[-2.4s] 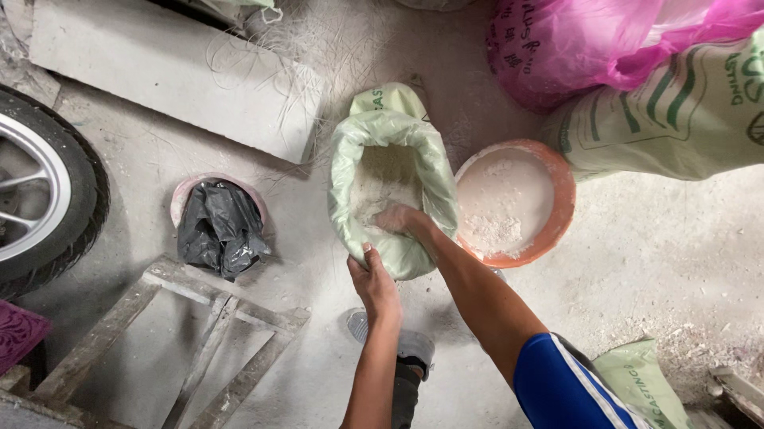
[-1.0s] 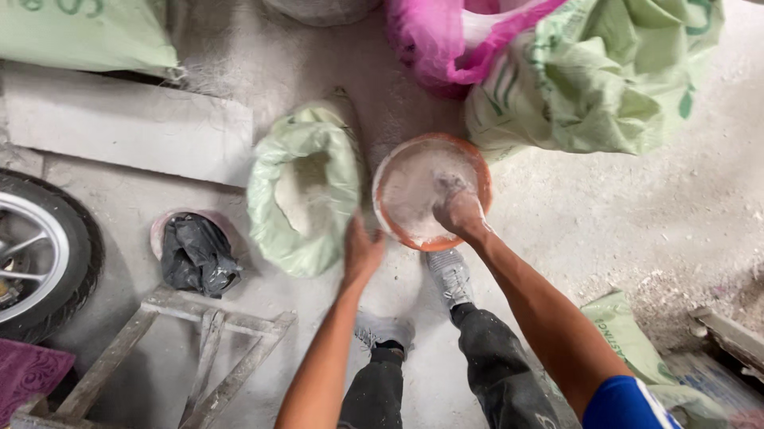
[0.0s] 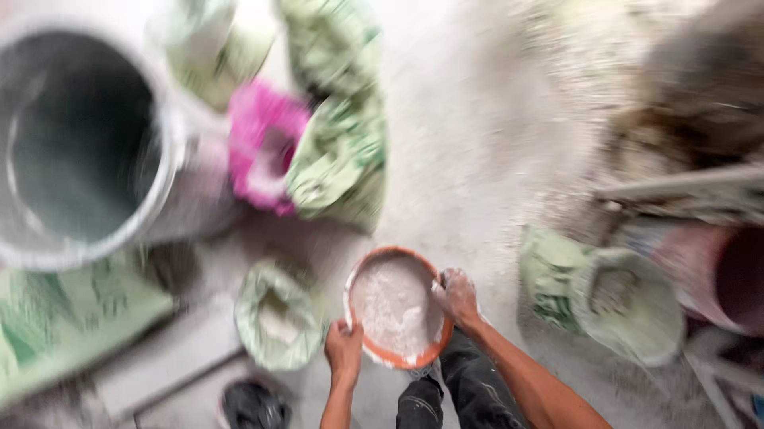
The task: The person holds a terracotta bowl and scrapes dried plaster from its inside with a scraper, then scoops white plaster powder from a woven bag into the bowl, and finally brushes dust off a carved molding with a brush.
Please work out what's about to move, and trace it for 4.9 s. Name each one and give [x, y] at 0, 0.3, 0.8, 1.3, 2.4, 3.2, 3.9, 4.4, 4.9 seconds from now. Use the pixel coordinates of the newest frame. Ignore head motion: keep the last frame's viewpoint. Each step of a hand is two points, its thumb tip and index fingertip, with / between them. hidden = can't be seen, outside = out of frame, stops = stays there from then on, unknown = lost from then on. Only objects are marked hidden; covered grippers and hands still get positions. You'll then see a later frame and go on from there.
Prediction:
terracotta-colored bowl: [398, 306] [484, 358] outside outside outside stops
left hand: [360, 316]/[347, 316] [417, 332]/[405, 326] outside outside outside outside outside outside outside
right hand: [431, 279]/[440, 278] [557, 342]/[560, 337] outside outside outside outside outside outside outside

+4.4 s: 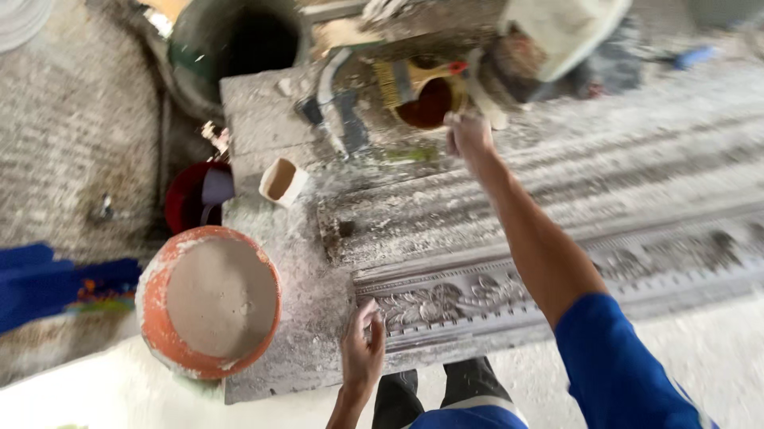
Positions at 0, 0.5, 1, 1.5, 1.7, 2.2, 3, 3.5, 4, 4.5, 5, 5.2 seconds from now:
wide paintbrush with red-tipped handle: [412, 79] [420, 75] [448, 50] [476, 53] [456, 91] [468, 327] outside outside outside outside outside outside
left hand: [377, 318]/[370, 303] [383, 351]/[381, 345] [381, 309]/[377, 303] [387, 332]/[386, 326] [379, 337]/[379, 332] [346, 340]/[342, 330] [609, 275]/[595, 265] outside/[763, 231] outside outside outside outside
right hand: [444, 116]/[446, 128] [423, 62]/[424, 74] [445, 46]/[453, 58] [474, 60]/[476, 58] [471, 78]/[469, 74] [489, 325]/[505, 319] outside unknown

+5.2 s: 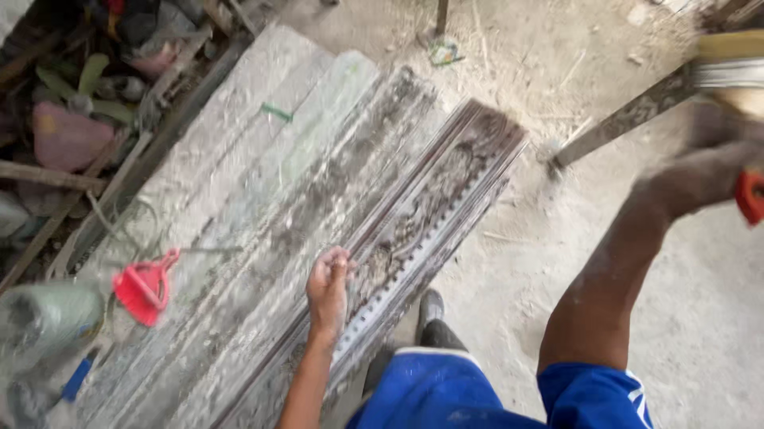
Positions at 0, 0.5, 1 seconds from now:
wide paintbrush with red-tipped handle: [738, 101] [678, 148] [657, 198]
left hand: [341, 261]/[344, 254] [330, 269]/[330, 260] [303, 311]/[305, 299]
right hand: [731, 153]/[726, 129] [670, 163]/[672, 158] [639, 211]/[637, 208]

